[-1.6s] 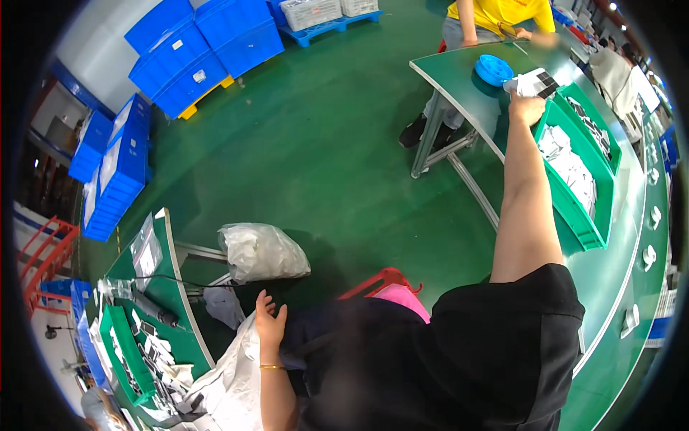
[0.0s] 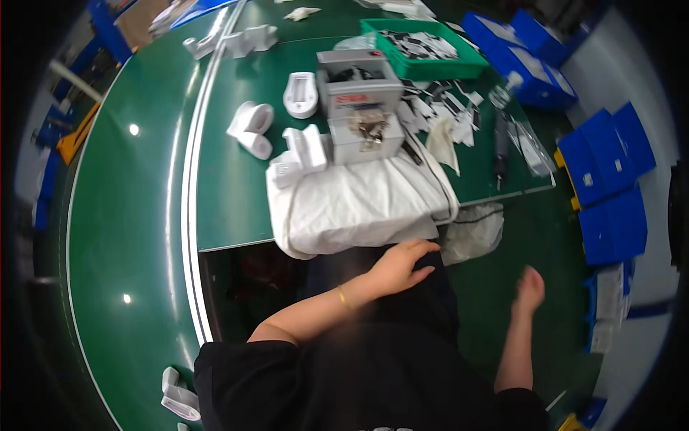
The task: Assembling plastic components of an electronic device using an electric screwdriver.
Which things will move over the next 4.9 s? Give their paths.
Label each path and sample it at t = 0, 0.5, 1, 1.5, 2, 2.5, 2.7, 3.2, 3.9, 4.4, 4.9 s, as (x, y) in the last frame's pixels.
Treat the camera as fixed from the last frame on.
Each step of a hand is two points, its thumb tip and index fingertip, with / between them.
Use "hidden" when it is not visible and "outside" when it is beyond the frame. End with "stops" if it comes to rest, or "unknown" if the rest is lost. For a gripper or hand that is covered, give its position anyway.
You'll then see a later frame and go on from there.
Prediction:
white toilet-shaped plastic housing: (299, 154) (294, 164) (309, 177) (312, 134) (303, 131) (294, 135) stops
white toilet-shaped plastic housing: (180, 394) (180, 394) (180, 394) (180, 394) (172, 345) (387, 233) (419, 238) (402, 203) (394, 203) (405, 219) (403, 219)
white plastic battery cover: hidden hidden hidden hidden hidden hidden hidden (463, 139) (471, 136) (427, 206) (414, 223)
left hand: (428, 272)/(436, 248) (292, 197)/(279, 173) (312, 217)/(293, 184) (276, 277)/(227, 238) (189, 360)/(154, 340) (392, 256)/(380, 203) (398, 264)/(414, 207) (417, 229)/(385, 193) (410, 236)/(379, 172) (418, 245)/(395, 180) (414, 243)/(398, 186)
right hand: (528, 272)/(529, 269) (345, 195)/(350, 169) (321, 218)/(321, 169) (314, 167)/(324, 150) (317, 157)/(320, 129) (399, 278)/(392, 202) (459, 227)/(405, 217) (462, 147)/(462, 136) (478, 127)/(477, 116) (442, 202)/(441, 177) (424, 213)/(422, 194)

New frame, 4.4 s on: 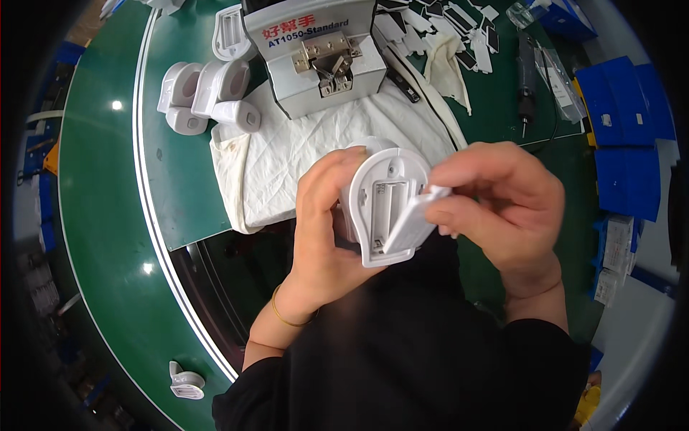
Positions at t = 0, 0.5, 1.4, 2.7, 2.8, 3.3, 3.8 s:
white toilet-shaped plastic housing: (385, 204) (382, 205) (382, 191) (361, 183) stops
dark electric screwdriver: (526, 78) (526, 78) (526, 78) hidden outside (307, 88) (299, 104)
white plastic battery cover: (412, 221) (394, 226) (382, 197) (367, 190) (364, 189) (369, 190) (370, 188)
left hand: (407, 236)/(359, 157) (402, 234)/(368, 164) (402, 233)/(354, 148) (377, 213)/(378, 169) stops
right hand: (440, 209)/(441, 166) (412, 205)/(408, 180) (510, 65)/(526, 59) unknown

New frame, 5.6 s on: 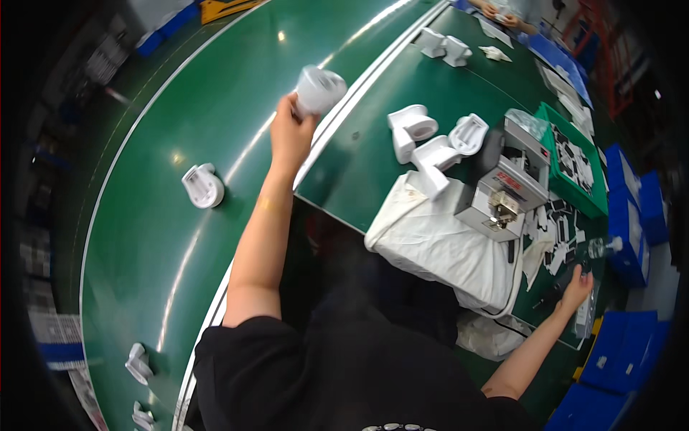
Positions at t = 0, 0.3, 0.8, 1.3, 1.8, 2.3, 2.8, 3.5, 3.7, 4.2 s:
white toilet-shaped plastic housing: (320, 92) (391, 93) stops
white toilet-shaped plastic housing: (202, 185) (202, 185) (217, 200) (463, 242) (480, 275) (473, 283) (480, 291) (492, 299) (485, 282) (456, 275)
dark electric screwdriver: (560, 284) (568, 277) (568, 277) (568, 277) (568, 277) (568, 277) (568, 277) (568, 277) (559, 283) (579, 234)
white plastic battery cover: hidden hidden hidden (545, 210) (489, 287) (470, 289) (466, 301) (445, 285) (454, 278) (448, 282)
left hand: (323, 122)/(313, 106) (275, 126)/(256, 113) (186, 213)/(186, 179) (406, 259)/(407, 191) (462, 298)/(482, 246) (455, 301)/(475, 253) (462, 295)/(474, 264) (437, 314)/(461, 258) (451, 304)/(462, 239) (444, 306)/(465, 264)
right hand: (578, 264)/(584, 266) (566, 263)/(572, 252) (534, 243)/(537, 239) (543, 218)/(549, 216) (502, 288)/(516, 267) (489, 281)/(503, 257) (477, 292)/(500, 254) (530, 263)/(542, 259) (561, 271)/(564, 279) (587, 215)/(605, 189)

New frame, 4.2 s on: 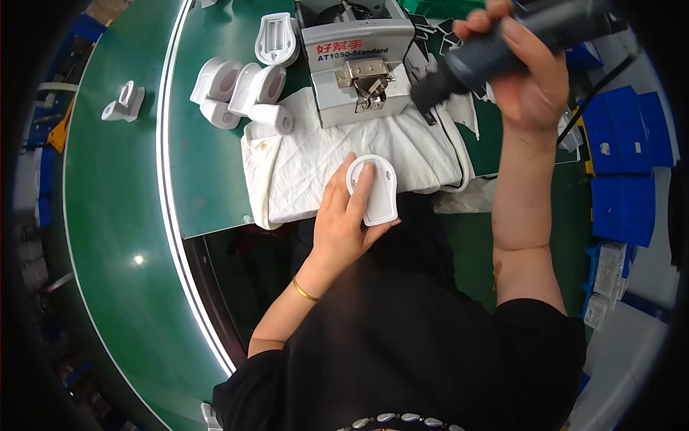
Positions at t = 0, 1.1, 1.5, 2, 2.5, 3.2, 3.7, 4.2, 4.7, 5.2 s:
white toilet-shaped plastic housing: (372, 190) (380, 187) (382, 188) (383, 187) (376, 181) (125, 139) (121, 128) stops
white toilet-shaped plastic housing: (210, 417) (210, 417) (210, 417) (210, 417) (210, 417) (210, 417) (210, 417) (206, 270) (385, 187) (372, 179)
dark electric screwdriver: (506, 52) (446, 119) (450, 124) (438, 124) (507, 80) (511, 95) stops
left hand: (394, 220)/(377, 167) (392, 218)/(394, 177) (391, 218)/(391, 176) (391, 218)/(390, 176) (385, 214)/(413, 198) (134, 145)/(125, 151) (144, 292)/(119, 303) (179, 263)/(196, 236) (407, 234)/(379, 143) (406, 228)/(344, 133)
right hand: (501, 18)/outside (426, 119)/(432, 23) (409, 132)/(425, 51) (400, 125)/(411, 61) (505, 43)/(505, 22) (504, 81)/(508, 79) (526, 59)/(528, 46) (298, 282)/(264, 256) (415, 85)/(417, 77) (465, 50)/(463, 38)

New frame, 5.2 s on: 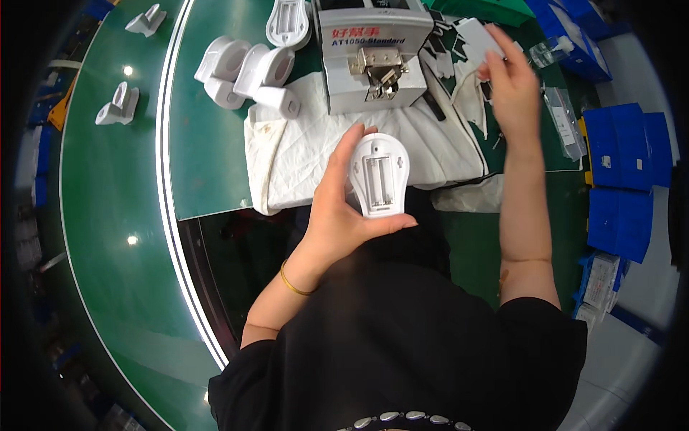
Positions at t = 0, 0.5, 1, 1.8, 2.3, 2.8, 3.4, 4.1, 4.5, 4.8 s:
white toilet-shaped plastic housing: (379, 175) (398, 196) (404, 200) (418, 200) (421, 195) (391, 159) (379, 156) (376, 149) (375, 158) (372, 157)
dark electric screwdriver: (522, 104) (522, 104) (522, 104) (522, 104) (522, 104) (523, 82) outside (472, 44) (471, 69) (463, 75)
white plastic battery cover: (478, 39) (409, 201) (414, 209) (411, 212) (412, 198) (388, 175) (389, 177) stops
left hand: (412, 228)/(355, 124) (419, 251)/(391, 138) (416, 245)/(394, 143) (417, 236)/(404, 154) (417, 232)/(400, 145) (393, 204)/(376, 132) (391, 203)/(405, 158) (388, 201)/(398, 144) (388, 205)/(398, 153) (390, 201)/(396, 153)
right hand: (486, 51)/(484, 38) (418, 187)/(423, 170) (420, 186)/(425, 173) (416, 198)/(408, 142) (472, 121)/(466, 95) (526, 57)/(509, 46) outside (450, 41)/outside (436, 68)/outside (426, 79)/(434, 8)

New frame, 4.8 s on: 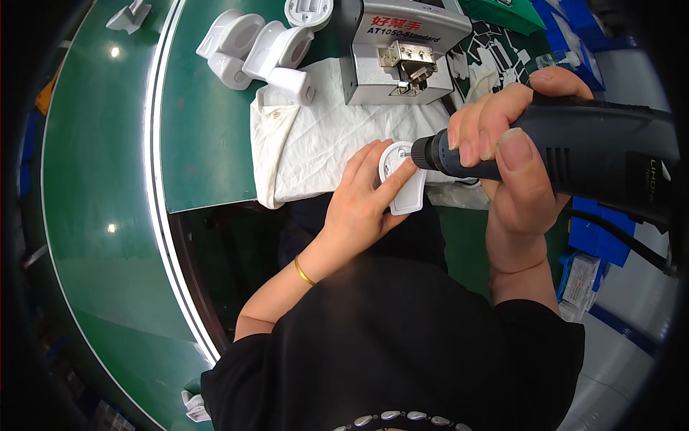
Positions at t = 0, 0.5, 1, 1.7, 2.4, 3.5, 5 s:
white toilet-shaped plastic housing: (403, 178) (396, 175) (390, 183) (376, 201) (114, 108) (100, 128) (100, 128)
white toilet-shaped plastic housing: (195, 405) (195, 405) (195, 405) (195, 405) (195, 405) (500, 278) (458, 263)
dark electric screwdriver: (544, 149) (517, 150) (493, 163) (558, 115) (546, 137) stops
white plastic battery cover: (406, 187) (406, 186) (407, 187) (384, 166) hidden hidden hidden
left hand: (399, 205)/(416, 162) (397, 208)/(416, 161) (397, 208)/(418, 161) (373, 202)/(400, 193) (128, 117)/(117, 125) (412, 240)/(419, 145) (422, 226)/(413, 147)
right hand: (499, 130)/(524, 48) (491, 139)/(514, 68) (479, 134)/(501, 67) (541, 93)/(547, 94) (542, 81)/(553, 73) (476, 179)/(443, 136) (432, 202)/(427, 176)

